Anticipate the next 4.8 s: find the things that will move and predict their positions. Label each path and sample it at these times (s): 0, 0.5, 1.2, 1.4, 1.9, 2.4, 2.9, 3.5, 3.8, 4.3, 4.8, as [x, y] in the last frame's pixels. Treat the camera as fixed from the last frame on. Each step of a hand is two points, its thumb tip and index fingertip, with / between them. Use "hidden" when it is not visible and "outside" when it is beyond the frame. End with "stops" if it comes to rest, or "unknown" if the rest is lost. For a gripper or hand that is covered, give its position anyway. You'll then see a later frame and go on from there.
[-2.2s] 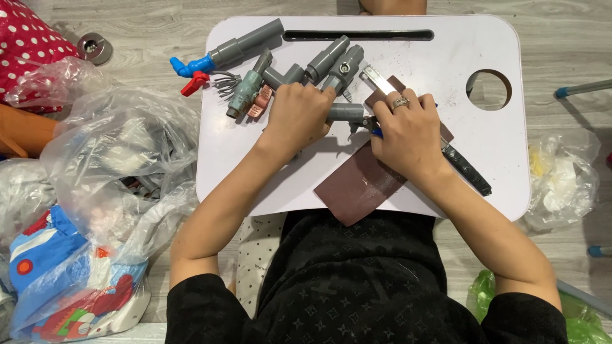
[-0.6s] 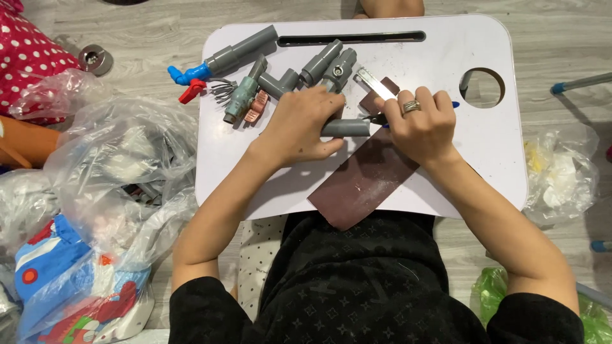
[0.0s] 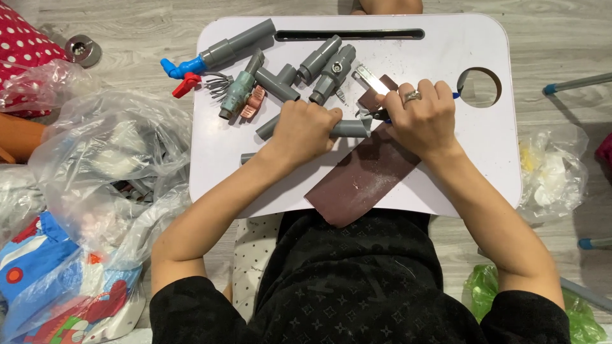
gray PVC pipe with jagged end: [338, 128] [332, 126] [322, 126] [323, 117] [331, 83] [338, 82] [345, 92] stops
blue-handled cutting pliers: [390, 115] [381, 129] [369, 141] [371, 129] [392, 100] [398, 103] [395, 102] [394, 102] [395, 102] [392, 103] [387, 101]
left hand: [328, 129]/[329, 120] [327, 92]/[316, 110] [332, 85]/[305, 104] [329, 78]/[307, 98] [321, 87]/[322, 65] [336, 90]/[334, 68] [336, 93]/[348, 77] [340, 98]/[348, 77] [338, 94]/[346, 73] [340, 93]/[351, 78] [337, 97]/[349, 73]
right hand: [388, 88]/[401, 107] [379, 117]/[386, 128] [356, 146]/[367, 162] [364, 127]/[373, 134] [389, 103]/[392, 74] [382, 95]/[382, 74] [378, 93]/[384, 82] [379, 93]/[385, 84] [380, 93]/[386, 84] [378, 95]/[384, 90] [379, 98]/[384, 101]

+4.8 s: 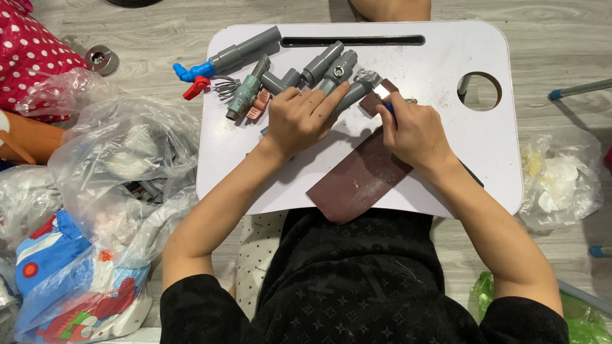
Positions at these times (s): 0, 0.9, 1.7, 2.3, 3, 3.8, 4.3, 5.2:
left hand: [339, 103]/[350, 80] [348, 107]/[342, 111] [349, 104]/[341, 107] [351, 104]/[339, 108] [348, 106]/[336, 106] [347, 103]/[334, 106] [348, 105]/[335, 108] [351, 113]/[336, 107]

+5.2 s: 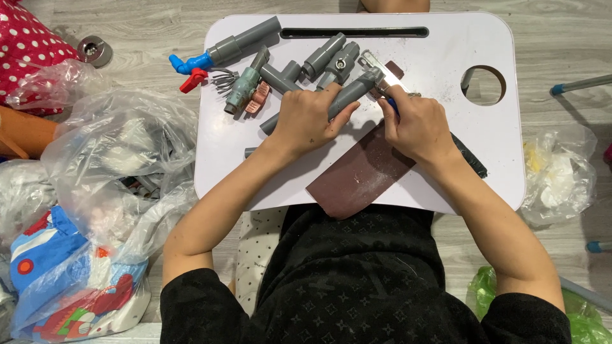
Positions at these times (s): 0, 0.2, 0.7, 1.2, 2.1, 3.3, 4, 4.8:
gray PVC pipe with jagged end: [343, 98] [347, 96] [340, 98] [339, 103] [341, 103] [345, 98] [346, 89] [331, 100]
blue-handled cutting pliers: [391, 102] [390, 101] [389, 105] [386, 111] [387, 111] [379, 108] [383, 106] [406, 89]
left hand: [353, 105]/[337, 99] [352, 107]/[334, 98] [350, 103]/[344, 98] [350, 107]/[335, 120] [350, 108]/[336, 115] [343, 111]/[329, 100] [345, 105]/[340, 79] [336, 106]/[328, 104]
right hand: [380, 96]/[387, 103] [380, 98]/[388, 104] [374, 96]/[385, 94] [370, 102]/[378, 93] [372, 103]/[379, 98] [370, 103]/[384, 109] [372, 104]/[365, 104] [400, 78]/[395, 69]

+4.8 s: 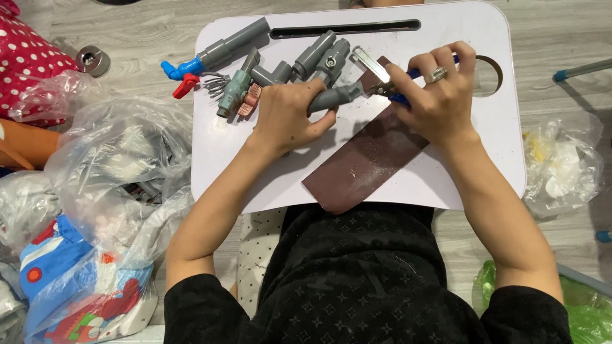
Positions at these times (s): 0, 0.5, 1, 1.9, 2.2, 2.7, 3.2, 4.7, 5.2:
gray PVC pipe with jagged end: [325, 99] [326, 107] [328, 109] [323, 108] [327, 100] [330, 90] [332, 92] [338, 98] [341, 93]
blue-handled cutting pliers: [402, 86] [398, 92] [385, 106] [382, 118] [389, 107] [385, 101] [388, 99] [378, 112] [385, 103]
left hand: [330, 105]/[322, 104] [335, 116]/[316, 110] [321, 104]/[314, 104] [314, 76]/[308, 91] [341, 108]/[313, 88] [338, 90]/[324, 79] [342, 90]/[328, 80] [347, 109]/[336, 122] [357, 98]/[348, 98]
right hand: [395, 75]/[389, 66] [387, 85]/[388, 70] [394, 92]/[374, 76] [383, 118]/[365, 102] [385, 104]/[383, 86] [376, 104]/[373, 67] [379, 102]/[374, 69] [367, 103]/[373, 100] [373, 96]/[377, 93]

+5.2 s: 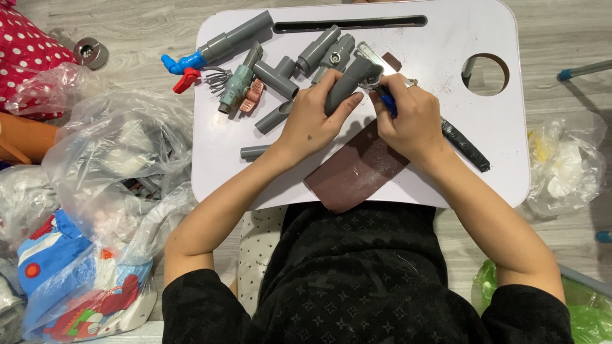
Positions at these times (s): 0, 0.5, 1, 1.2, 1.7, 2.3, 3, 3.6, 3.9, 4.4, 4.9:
gray PVC pipe with jagged end: [342, 89] [361, 116] [376, 151] [375, 152] [371, 148] [355, 124] [352, 102] stops
blue-handled cutting pliers: [387, 99] [400, 98] [416, 95] [421, 93] [400, 91] [377, 109] [351, 129] stops
left hand: [358, 94]/[349, 94] [364, 115]/[361, 97] [374, 160]/[386, 134] [366, 152]/[384, 129] [369, 122]/[350, 142] [348, 97]/[341, 110] [364, 106]/[351, 89] [362, 110]/[360, 89] [351, 103]/[357, 85] [353, 102]/[357, 92] [352, 105]/[352, 85]
right hand: [374, 92]/[379, 89] [368, 92]/[371, 94] [372, 92]/[391, 93] [377, 85]/[402, 100] [413, 67]/[457, 63] [429, 105]/[399, 79] [385, 97]/[381, 91] [381, 95]/[378, 94] [381, 94]/[378, 89] [386, 106]/[384, 75] [379, 103]/[382, 85]

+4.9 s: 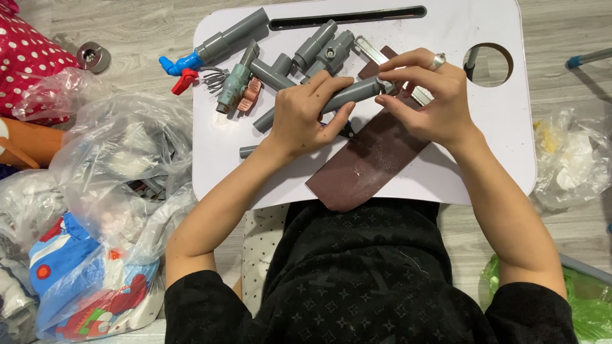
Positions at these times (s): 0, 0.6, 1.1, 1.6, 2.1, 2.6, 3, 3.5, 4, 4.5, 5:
gray PVC pipe with jagged end: [348, 94] [358, 83] [358, 83] [362, 85] [362, 75] [350, 67] [344, 70] [333, 70] [347, 98] [338, 134] [345, 132]
left hand: [350, 100]/[350, 80] [353, 90]/[356, 68] [347, 91]/[363, 76] [352, 92]/[363, 73] [349, 85]/[352, 58] [346, 77]/[343, 53] [341, 82]/[341, 56] [334, 72]/[332, 68] [340, 85]/[340, 111] [344, 148]/[348, 152] [354, 143]/[340, 152]
right hand: [379, 98]/[380, 79] [385, 90]/[388, 94] [382, 87]/[375, 98] [391, 89]/[377, 100] [395, 83]/[407, 62] [401, 90]/[412, 66] [399, 90]/[408, 71] [414, 70]/[408, 58] [386, 88]/[386, 70] [366, 137]/[383, 132] [363, 124]/[389, 128]

